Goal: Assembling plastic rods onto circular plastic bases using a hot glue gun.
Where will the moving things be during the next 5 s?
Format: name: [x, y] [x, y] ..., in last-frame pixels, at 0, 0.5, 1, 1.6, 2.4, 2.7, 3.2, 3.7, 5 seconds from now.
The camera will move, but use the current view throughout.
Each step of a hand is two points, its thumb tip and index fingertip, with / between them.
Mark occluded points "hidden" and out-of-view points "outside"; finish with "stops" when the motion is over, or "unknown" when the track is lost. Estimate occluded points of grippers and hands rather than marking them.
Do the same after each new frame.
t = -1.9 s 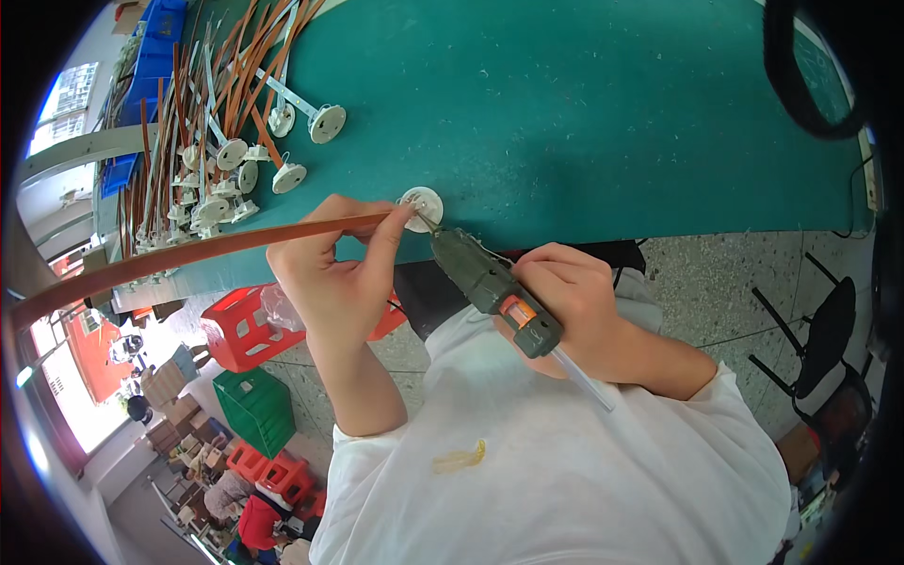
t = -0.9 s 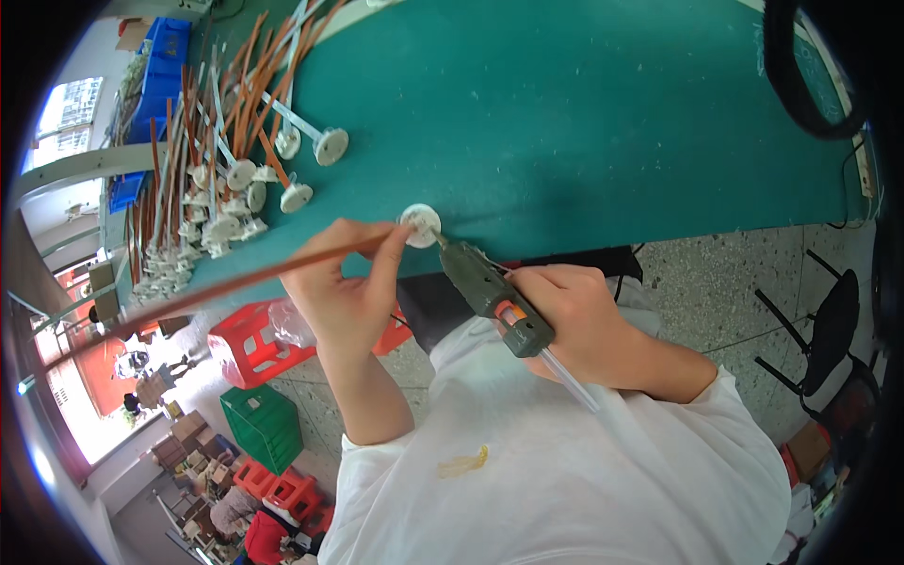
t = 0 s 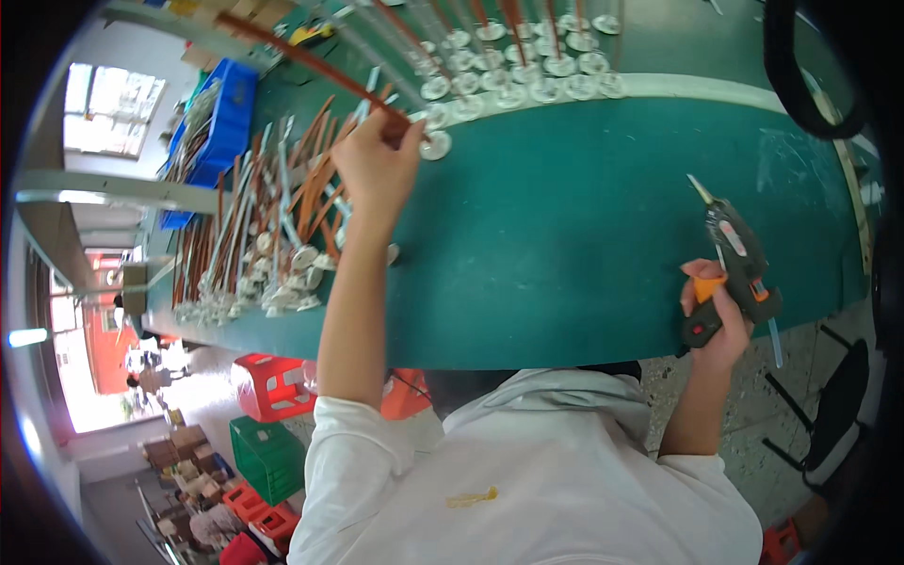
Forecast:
dark green hot glue gun: [737, 261] [727, 252] [715, 259] [638, 346] [488, 405] [497, 401] stops
brown-backed strip on round white base: [336, 76] [433, 166] stops
brown-backed strip on round white base: hidden hidden [302, 287] [225, 365] [293, 392] [294, 378] [288, 369] [289, 368] [296, 369]
left hand: [419, 121]/[404, 121] [282, 234]/[267, 241] [292, 294]/[289, 300] [272, 355]/[259, 350] [415, 346]/[400, 341] stops
right hand: [723, 287]/[710, 265] [717, 277]/[701, 261] [696, 282]/[689, 260] [609, 369]/[610, 347] [506, 419]/[506, 401] stops

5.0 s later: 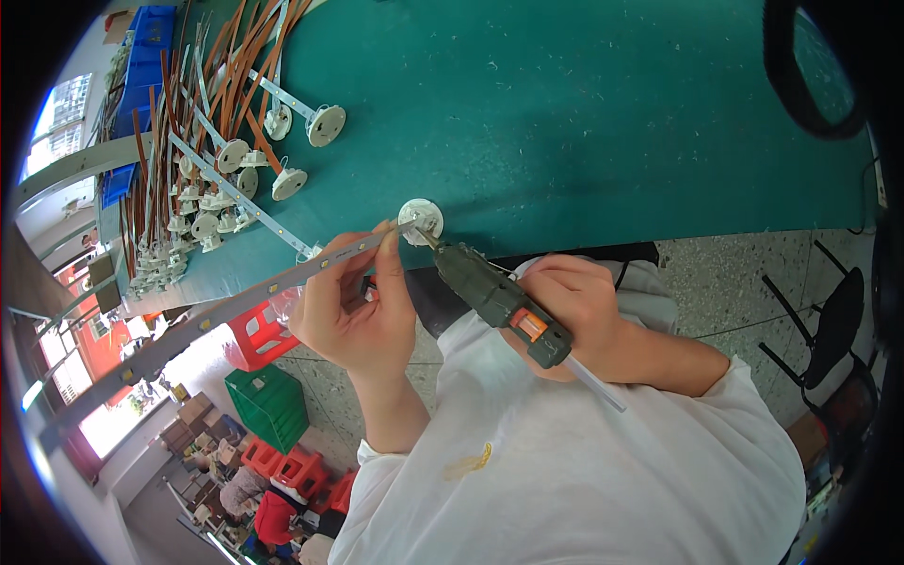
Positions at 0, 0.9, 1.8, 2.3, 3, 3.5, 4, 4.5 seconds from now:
dark green hot glue gun: [500, 299] [497, 298] [511, 306] [507, 297] [509, 296] [669, 189] [696, 141] [695, 138]
brown-backed strip on round white base: [226, 311] [218, 322] [222, 313] [242, 340] [241, 344] [156, 131] hidden outside
left hand: [387, 234]/[366, 238] [386, 233]/[367, 234] [396, 220]/[379, 219] [404, 222]/[387, 223] [403, 219]/[388, 225] [356, 69]/[344, 66] outside [463, 2]/[453, 6]
right hand: [518, 317]/[525, 304] [516, 318]/[527, 308] [523, 321]/[527, 300] [527, 326]/[531, 304] [528, 324]/[533, 302] [638, 251]/[625, 225] [678, 182]/[662, 160] [675, 178]/[661, 162]

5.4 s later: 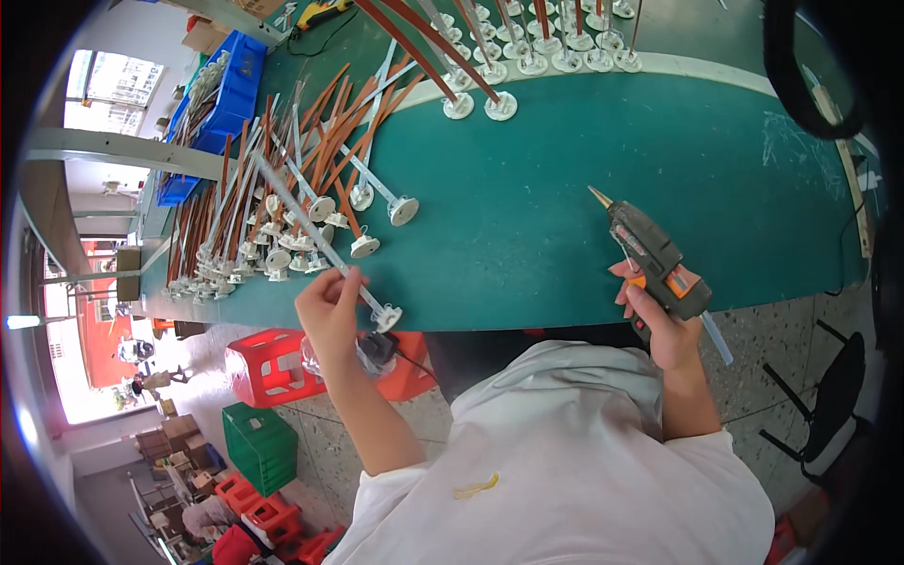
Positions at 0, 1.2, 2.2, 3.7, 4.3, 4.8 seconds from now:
dark green hot glue gun: [654, 258] [516, 366] [518, 361] [531, 360] [527, 360] [522, 365]
brown-backed strip on round white base: [318, 237] [290, 315] [290, 320] [301, 334] [304, 350] [302, 347]
left hand: [356, 271]/[357, 275] [444, 297]/[438, 298] [445, 298]/[439, 297] [455, 296]/[444, 288] stops
right hand: [635, 291]/[625, 274] [533, 380]/[536, 368] [533, 378]/[540, 372] [538, 382]/[543, 366] [541, 378]/[550, 373] [540, 378]/[546, 374]

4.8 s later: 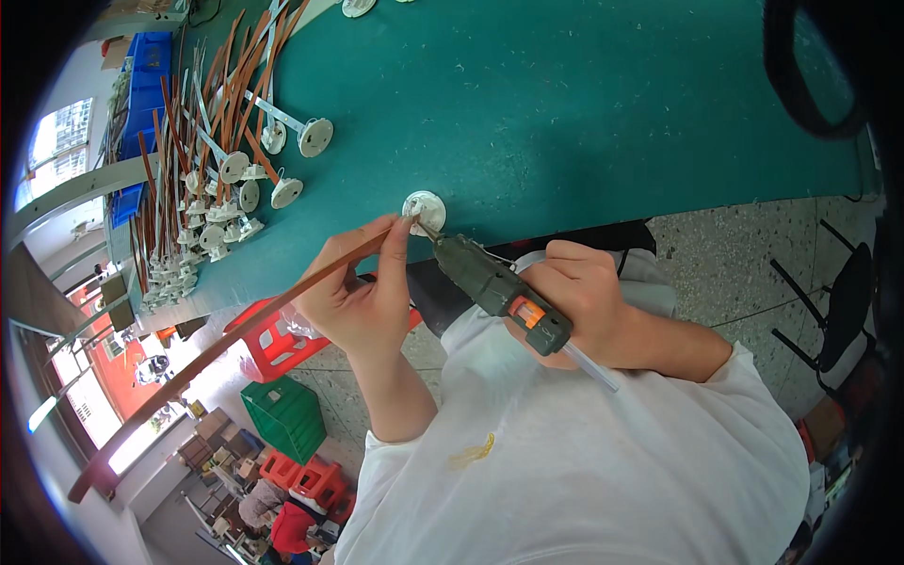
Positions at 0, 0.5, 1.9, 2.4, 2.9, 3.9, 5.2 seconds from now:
dark green hot glue gun: [501, 291] [504, 288] [601, 240] [714, 114] [695, 120] [683, 112] [677, 112]
brown-backed strip on round white base: [237, 333] [239, 336] [192, 293] outside outside hidden hidden
left hand: [400, 220]/[383, 219] [400, 222]/[386, 219] [373, 182]/[357, 177] outside outside unknown
right hand: [527, 303]/[532, 299] [528, 307]/[534, 297] [599, 285]/[595, 265] [697, 149]/[683, 119] [687, 153]/[682, 131] [673, 150]/[677, 135] [668, 149]/[677, 140]

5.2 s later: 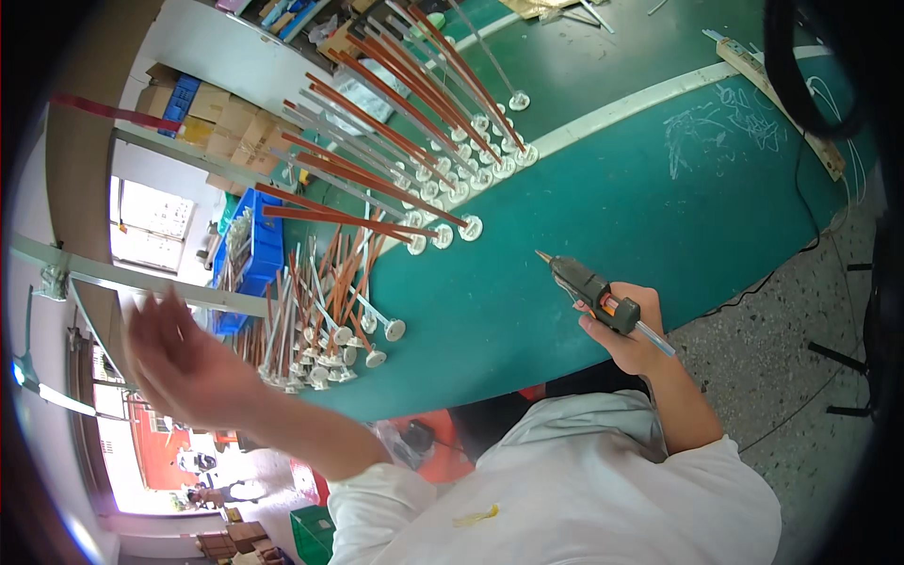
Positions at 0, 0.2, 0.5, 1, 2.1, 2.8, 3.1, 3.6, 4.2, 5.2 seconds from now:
dark green hot glue gun: [593, 294] [600, 291] [554, 298] [536, 315] stops
left hand: [145, 344]/[136, 312] [306, 424]/[329, 391] [365, 436]/[411, 404] [387, 446]/[431, 408] [428, 496]/[445, 473] [437, 463]/[453, 439] [515, 460]/[523, 445] [560, 458]/[567, 451] [605, 442]/[610, 431] [633, 382]/[659, 417]
right hand: [585, 323]/[594, 313] [587, 325]/[586, 308] [579, 316]/[575, 294] [455, 426]/[433, 422] [865, 293]/[857, 307] [815, 401]/[822, 392] [643, 275]/[646, 262] [790, 368]/[788, 364] [705, 409]/[714, 390] [632, 489]/[638, 482]

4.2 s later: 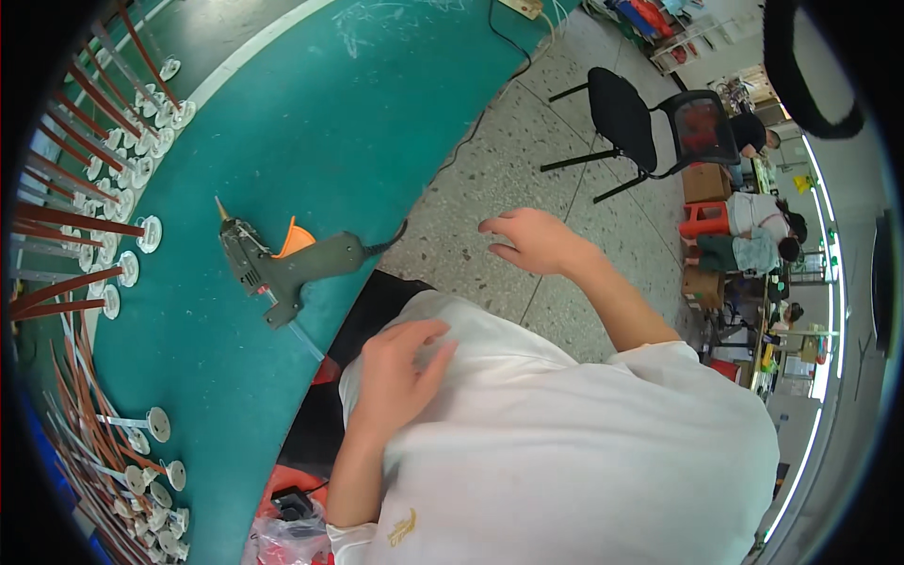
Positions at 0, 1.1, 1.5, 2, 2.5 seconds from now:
left hand: [446, 344]/[441, 330] [419, 272]/[472, 281] [458, 318]/[464, 297] [410, 325]/[406, 314] outside
right hand: [501, 251]/[495, 233] [516, 354]/[516, 344] [523, 336]/[520, 324] [540, 258]/[541, 252] [516, 259]/[518, 254]

